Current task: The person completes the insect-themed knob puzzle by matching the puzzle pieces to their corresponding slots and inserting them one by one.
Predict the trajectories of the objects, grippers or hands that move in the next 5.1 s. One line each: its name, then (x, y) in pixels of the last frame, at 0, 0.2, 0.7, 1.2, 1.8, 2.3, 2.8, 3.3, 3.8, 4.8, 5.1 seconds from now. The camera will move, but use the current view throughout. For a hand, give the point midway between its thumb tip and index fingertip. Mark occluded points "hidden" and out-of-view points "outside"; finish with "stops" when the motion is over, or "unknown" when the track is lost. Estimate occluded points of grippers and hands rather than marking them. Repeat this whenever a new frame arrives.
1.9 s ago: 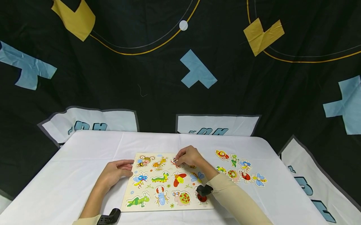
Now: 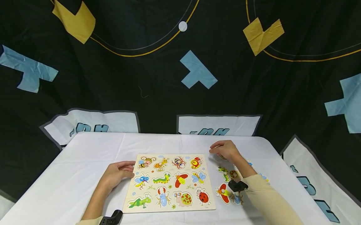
yellow and red bug puzzle piece: (224, 155) (224, 155) (224, 155) (223, 155) (223, 155) (223, 155) (223, 155) (222, 155) (219, 155) (208, 156) (204, 158)
right hand: (206, 149) (211, 149) (218, 149) (219, 152) (219, 153) (219, 155) (219, 155) (220, 154) (216, 153) (204, 154) (201, 155)

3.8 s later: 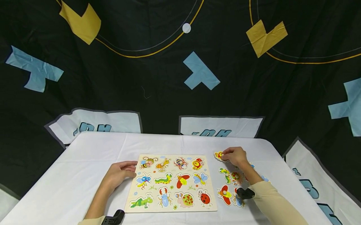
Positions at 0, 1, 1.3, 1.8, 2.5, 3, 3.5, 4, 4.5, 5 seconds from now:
yellow and red bug puzzle piece: (221, 156) (210, 157) (206, 158) (200, 161) stops
right hand: (218, 155) (206, 155) (203, 156) (198, 159) (195, 161) (193, 162) (193, 163) (193, 162) (193, 162) (198, 156)

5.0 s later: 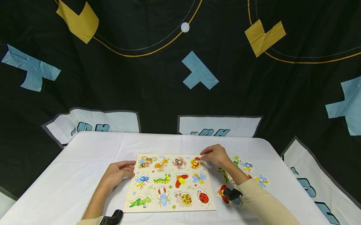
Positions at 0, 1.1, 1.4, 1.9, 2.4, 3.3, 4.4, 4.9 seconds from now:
right hand: (197, 156) (217, 150) (222, 151) (228, 152) (236, 156) (242, 163) stops

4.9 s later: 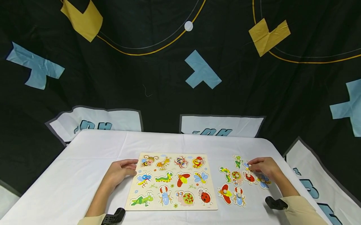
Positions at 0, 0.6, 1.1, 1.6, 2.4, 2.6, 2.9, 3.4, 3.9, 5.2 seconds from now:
blue fly puzzle piece: (248, 166) (248, 165) (242, 163) (234, 160) (214, 161) (207, 160) (199, 160) (187, 161) (174, 163) (149, 176)
right hand: (244, 165) (245, 163) (238, 160) (229, 158) (209, 158) (203, 157) (195, 157) (183, 159) (171, 162) (147, 175)

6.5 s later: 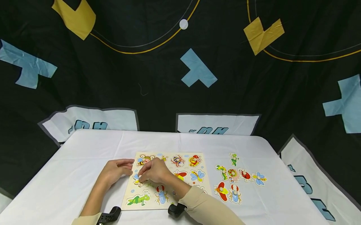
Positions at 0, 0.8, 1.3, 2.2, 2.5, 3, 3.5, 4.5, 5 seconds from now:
right hand: (136, 178) (135, 178) (135, 178) (145, 173) (154, 171) (170, 164) (188, 162) (212, 161) (217, 168)

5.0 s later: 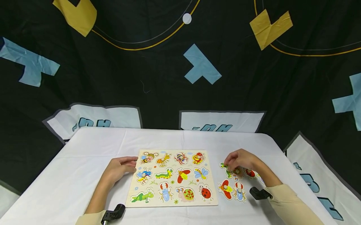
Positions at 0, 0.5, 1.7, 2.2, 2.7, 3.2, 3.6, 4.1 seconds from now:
green caterpillar puzzle piece: (227, 169) (227, 170) (221, 170) (216, 168) (211, 166) (204, 166) (198, 166) (192, 168)
right hand: (221, 166) (221, 171) (216, 168) (213, 165) (207, 163) (201, 163) (195, 163) (188, 165)

